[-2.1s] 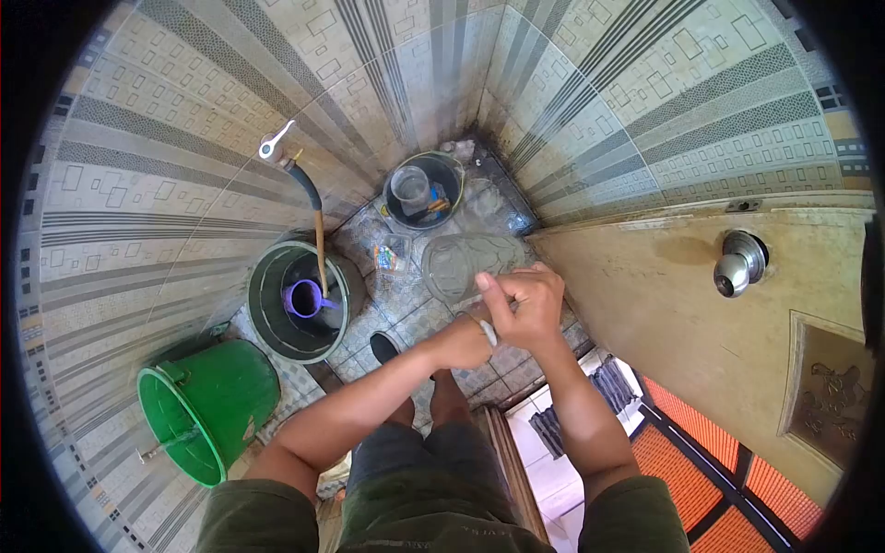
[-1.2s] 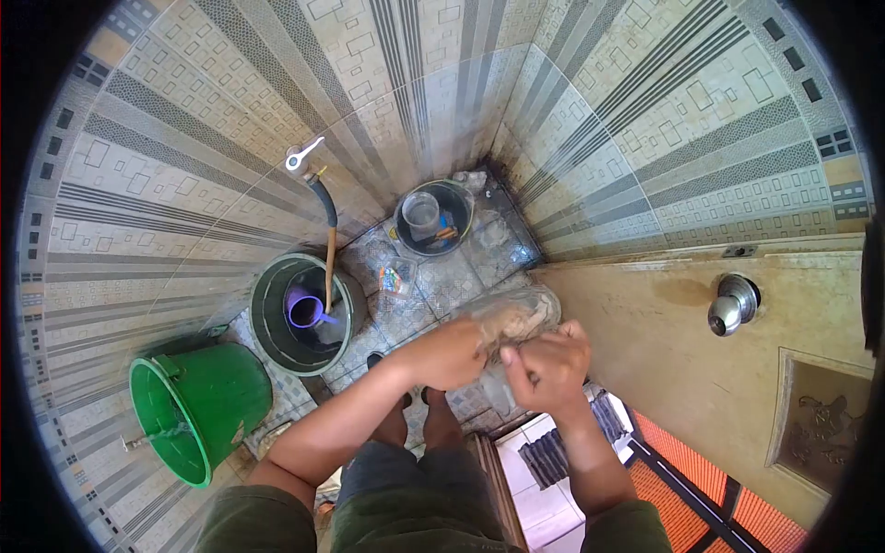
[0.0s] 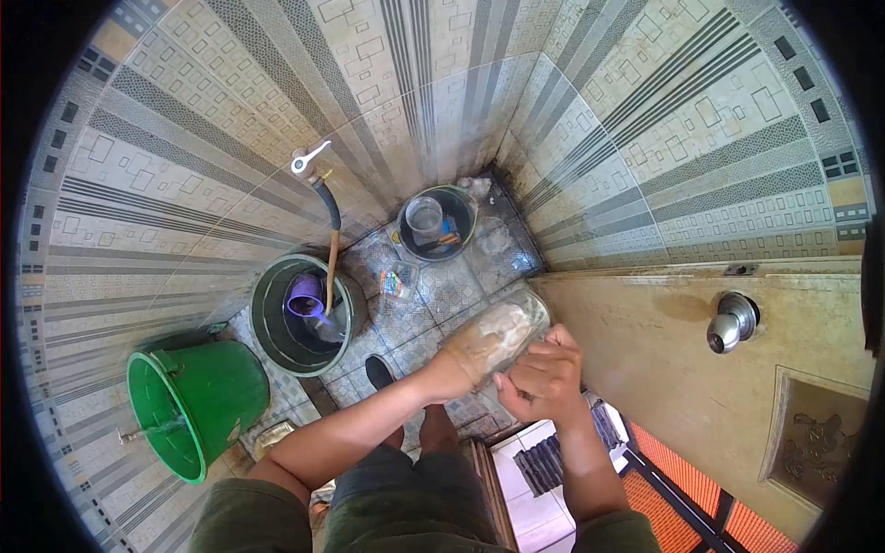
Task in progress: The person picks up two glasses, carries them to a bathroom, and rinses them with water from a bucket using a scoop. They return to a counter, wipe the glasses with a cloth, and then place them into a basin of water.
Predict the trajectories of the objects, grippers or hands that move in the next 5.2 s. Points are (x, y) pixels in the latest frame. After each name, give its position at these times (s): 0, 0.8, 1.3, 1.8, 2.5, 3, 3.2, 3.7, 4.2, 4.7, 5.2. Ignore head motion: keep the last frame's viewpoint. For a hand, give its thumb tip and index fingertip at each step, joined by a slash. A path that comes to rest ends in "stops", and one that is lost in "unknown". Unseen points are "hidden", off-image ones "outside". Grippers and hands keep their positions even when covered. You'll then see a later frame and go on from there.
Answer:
patterned glass mug: (501, 332) (503, 329) (506, 334) (523, 312) (511, 327) (499, 326) (505, 327) (498, 334) (495, 319) (432, 330) (375, 312)
glass mug with red logo: hidden hidden hidden (532, 367) (519, 373) (508, 378) (495, 384) (485, 391) (502, 366) (444, 368) (384, 351)
pink soapy sponge: (506, 325) (500, 328) (495, 329) (502, 340) (493, 399) (471, 333) (480, 344) (493, 337) (422, 328) (402, 284) (402, 284)
left hand: (505, 357)/(519, 325) (502, 353)/(520, 320) (494, 372)/(514, 329) (514, 353)/(517, 332) (518, 396)/(524, 394) (482, 345)/(483, 317) (484, 344)/(492, 327) (489, 354)/(499, 336) (424, 324)/(421, 307) (400, 306)/(396, 304) (342, 325)/(354, 325)
right hand: (504, 371)/(528, 388) (503, 368)/(531, 383) (497, 370)/(525, 385) (548, 323)/(562, 349) (518, 346)/(531, 370) (529, 332)/(539, 354) (518, 337)/(527, 359) (499, 352)/(515, 368) (523, 325)/(530, 345) (455, 331)/(469, 348) (398, 312)/(392, 319)

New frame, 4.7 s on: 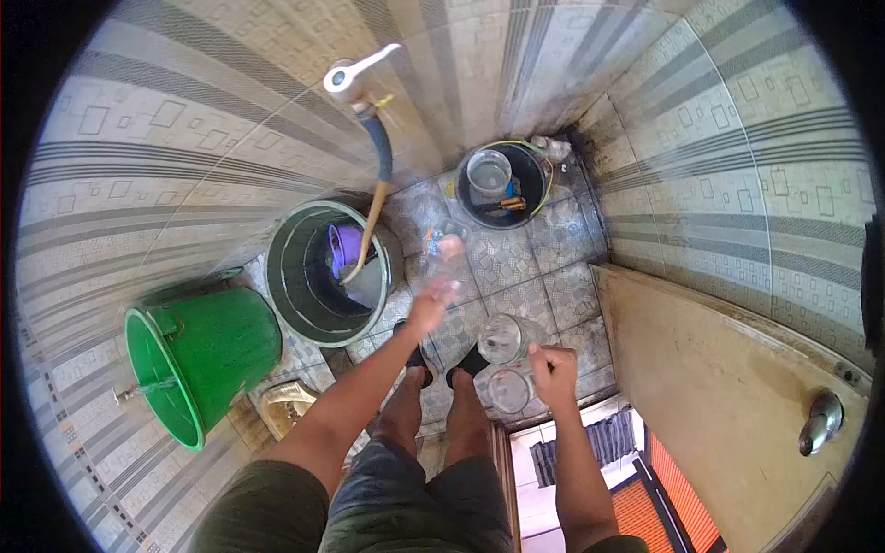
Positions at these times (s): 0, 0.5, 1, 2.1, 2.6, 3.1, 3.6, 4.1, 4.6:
patterned glass mug: (499, 337) (424, 296) (464, 288) (467, 291) (546, 285) (631, 263) (637, 252) (641, 255) (646, 257)
glass mug with red logo: (507, 390) (430, 350) (454, 326) (449, 336) (522, 337) (597, 295) (600, 286) hidden hidden
purple water scoop: (348, 245) (348, 245) (352, 250) (315, 283) (493, 246) (628, 232) (632, 231) (663, 250) (405, 236)
left hand: (453, 286)/(447, 279) (378, 307)/(393, 305) (352, 271)/(349, 264) (318, 320)/(319, 324) (457, 313)/(443, 296) (590, 292)/(574, 281) (591, 288)/(582, 279) (613, 282)/(617, 272) (418, 292)/(404, 286)
right hand: (531, 346)/(542, 368) (456, 303)/(446, 311) (479, 301)/(473, 301) (487, 309)/(479, 336) (566, 305)/(559, 338) (635, 284)/(619, 309) (640, 266)/(622, 287) (618, 252)/(620, 249) (612, 247)/(623, 251)

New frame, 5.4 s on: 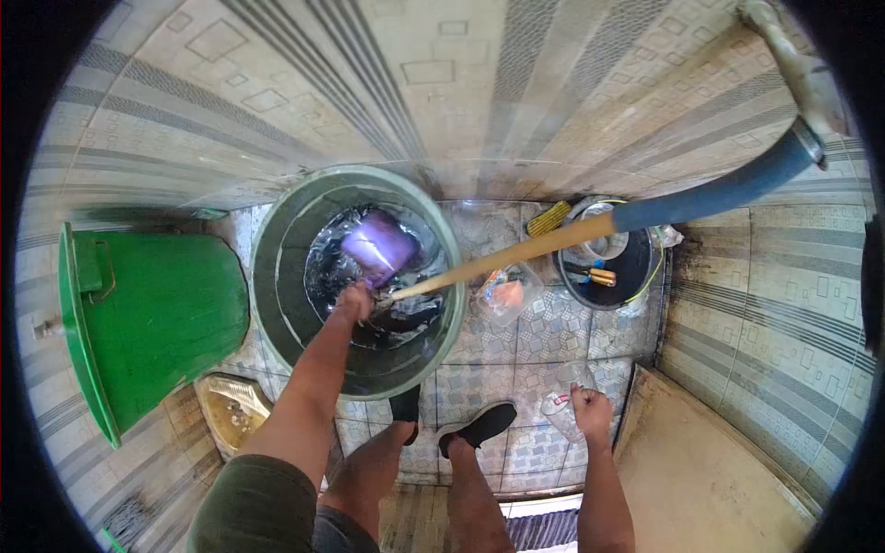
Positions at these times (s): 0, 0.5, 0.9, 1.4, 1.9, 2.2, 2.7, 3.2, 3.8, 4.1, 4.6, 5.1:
patterned glass mug: (575, 380) (580, 381) (634, 413) (702, 455) (743, 463) (753, 450) (745, 438) hidden hidden hidden (739, 413) (728, 416)
glass mug with red logo: (560, 408) (562, 422) (598, 462) (658, 503) (702, 505) (717, 485) (716, 465) (732, 453) (729, 448) (727, 446) (725, 443) (691, 463)
purple water scoop: (379, 246) (390, 254) (346, 265) (421, 277) (650, 313) (668, 325) (658, 329) (674, 309) (672, 324) (641, 278) (361, 247) (360, 253)
left hand: (367, 297)/(362, 291) (375, 285)/(368, 293) (318, 334)/(332, 352) outside (756, 525)/(762, 516) (763, 515)/(768, 509) (756, 506)/(760, 502) (771, 486)/(776, 483) (758, 483)/(765, 480) (750, 470)/(755, 466) (444, 412)/(386, 381) (485, 410)/(460, 436)
right hand: (573, 386)/(577, 401) (580, 398)/(586, 417) (636, 440)/(631, 468) (712, 481)/(679, 504) (739, 484)/(711, 503) (745, 472)/(720, 489) (739, 458)/(717, 476) (755, 444)/(731, 462) (738, 411)/(726, 409) (733, 411)/(725, 414) (729, 404)/(721, 409) (724, 423)/(713, 428)

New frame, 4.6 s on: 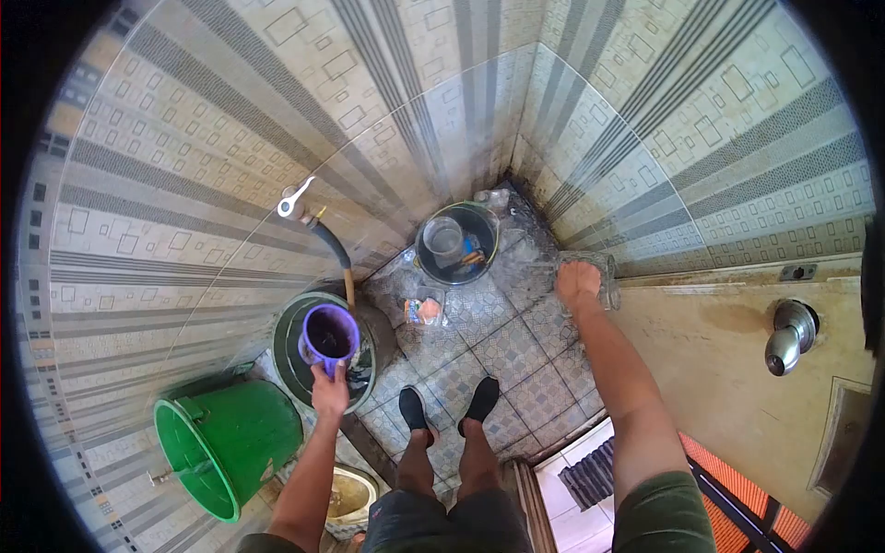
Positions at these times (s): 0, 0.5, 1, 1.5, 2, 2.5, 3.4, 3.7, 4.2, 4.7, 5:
patterned glass mug: (588, 270) (509, 287) (430, 331) (507, 323) (539, 322) (538, 393) outside outside hidden hidden hidden
glass mug with red logo: (597, 297) (508, 330) (417, 367) (418, 377) (441, 370) (406, 376) outside outside hidden hidden hidden
left hand: (338, 363)/(322, 366) (365, 360)/(369, 380) (430, 379)/(409, 354) (409, 355)/(428, 357) (448, 344)/(461, 358) (408, 371)/(421, 366) outside outside unknown
right hand: (563, 272)/(567, 279) (496, 293)/(515, 300) (443, 333)/(440, 353) (487, 339)/(513, 350) (531, 343)/(551, 329) (530, 393)/(559, 400) outside unknown

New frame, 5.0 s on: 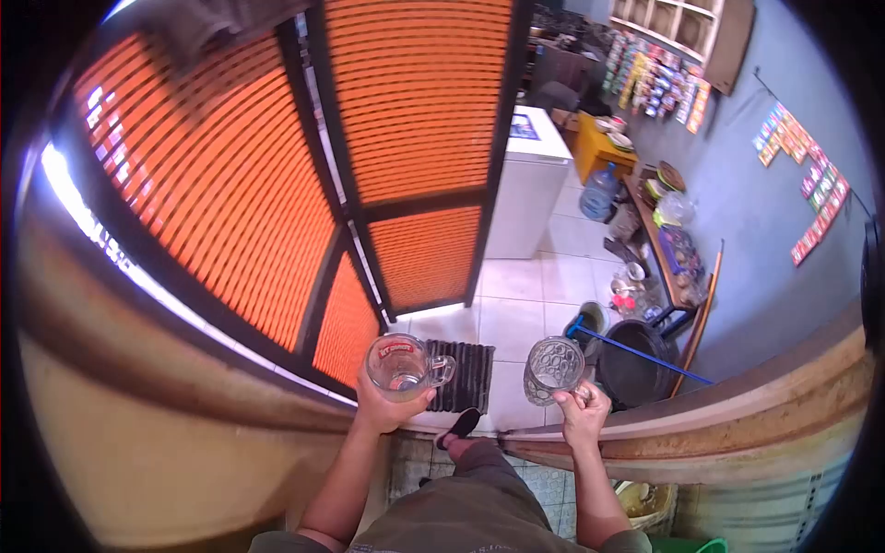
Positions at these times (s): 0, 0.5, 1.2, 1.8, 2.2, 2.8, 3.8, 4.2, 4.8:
patterned glass mug: (553, 369) (573, 315) (649, 323) (680, 211) (680, 171) (625, 104) (586, 77) (563, 63) (542, 50)
glass mug with red logo: (398, 368) (492, 244) (624, 215) (638, 130) (619, 118) (583, 89) (571, 71) (557, 61) (543, 50)
left hand: (432, 391)/(404, 345) (509, 271)/(499, 235) (625, 231)/(629, 215) (642, 139)/(642, 128) (626, 124)/(621, 118) (592, 91)/(583, 88) (579, 72)/(569, 70) (564, 62)/(556, 60) (550, 51)/(541, 49)
right hand: (550, 391)/(583, 409) (569, 325)/(586, 355) (649, 327)/(644, 352) (683, 210)/(682, 228) (684, 171)/(688, 184) (633, 103)/(637, 112) (594, 76)/(596, 80) (570, 64)/(570, 68) (548, 52)/(548, 55)

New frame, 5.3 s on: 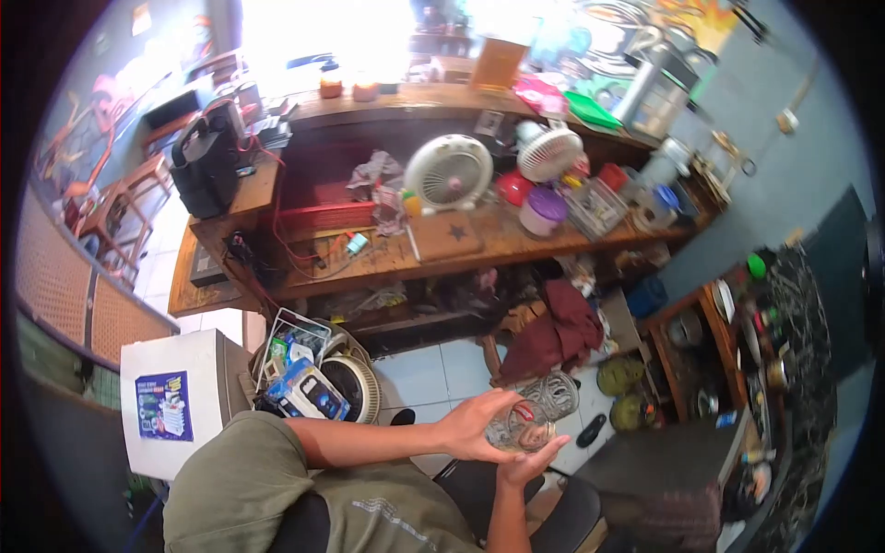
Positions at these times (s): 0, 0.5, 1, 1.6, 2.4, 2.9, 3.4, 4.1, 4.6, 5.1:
patterned glass mug: (550, 398) (522, 287) (566, 286) (570, 256) (533, 235) (538, 244) (567, 228) (622, 274) (636, 295) (651, 303)
glass mug with red logo: (514, 424) (493, 313) (526, 314) (542, 278) (531, 266) (536, 276) (555, 260) (595, 291) (607, 309) (622, 321)
red and white checked cloth: (389, 210) (389, 210) (389, 210) (389, 210) (384, 201) (387, 213) (532, 243) (558, 271) (578, 262) (647, 298)
left hand: (516, 452)/(522, 402) (500, 330)/(493, 290) (537, 332)/(531, 293) (562, 295)/(546, 264) (418, 202)/(403, 203) (391, 184)/(389, 187) (543, 215)/(548, 220) (570, 238)/(575, 236) (579, 245)/(580, 250) (646, 284)/(654, 288)
right hand: (563, 438)/(540, 423) (544, 307)/(512, 318) (572, 304)/(560, 324) (587, 272)/(577, 288) (573, 244)/(555, 257) (576, 256)/(560, 269) (595, 251)/(573, 247) (640, 303)/(624, 294) (654, 320)/(643, 309) (662, 329)/(649, 317)

